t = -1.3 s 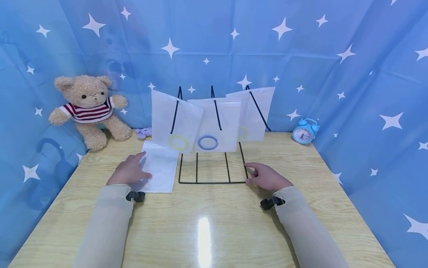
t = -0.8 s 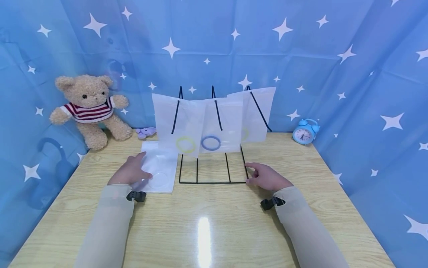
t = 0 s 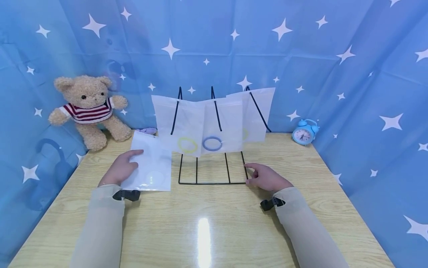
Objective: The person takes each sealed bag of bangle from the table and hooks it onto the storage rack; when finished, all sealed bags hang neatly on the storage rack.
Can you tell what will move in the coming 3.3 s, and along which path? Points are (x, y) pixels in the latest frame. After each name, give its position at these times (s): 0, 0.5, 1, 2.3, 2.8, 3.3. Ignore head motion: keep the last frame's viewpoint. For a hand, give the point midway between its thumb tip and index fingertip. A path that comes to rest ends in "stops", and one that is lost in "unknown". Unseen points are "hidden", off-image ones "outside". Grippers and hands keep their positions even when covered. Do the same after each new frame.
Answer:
white sealed bag with white bangle: (148, 162) (137, 153) (128, 142) (155, 155) (163, 157) hidden
left hand: (144, 157) (128, 148) (120, 142) (145, 150) (154, 153) unknown

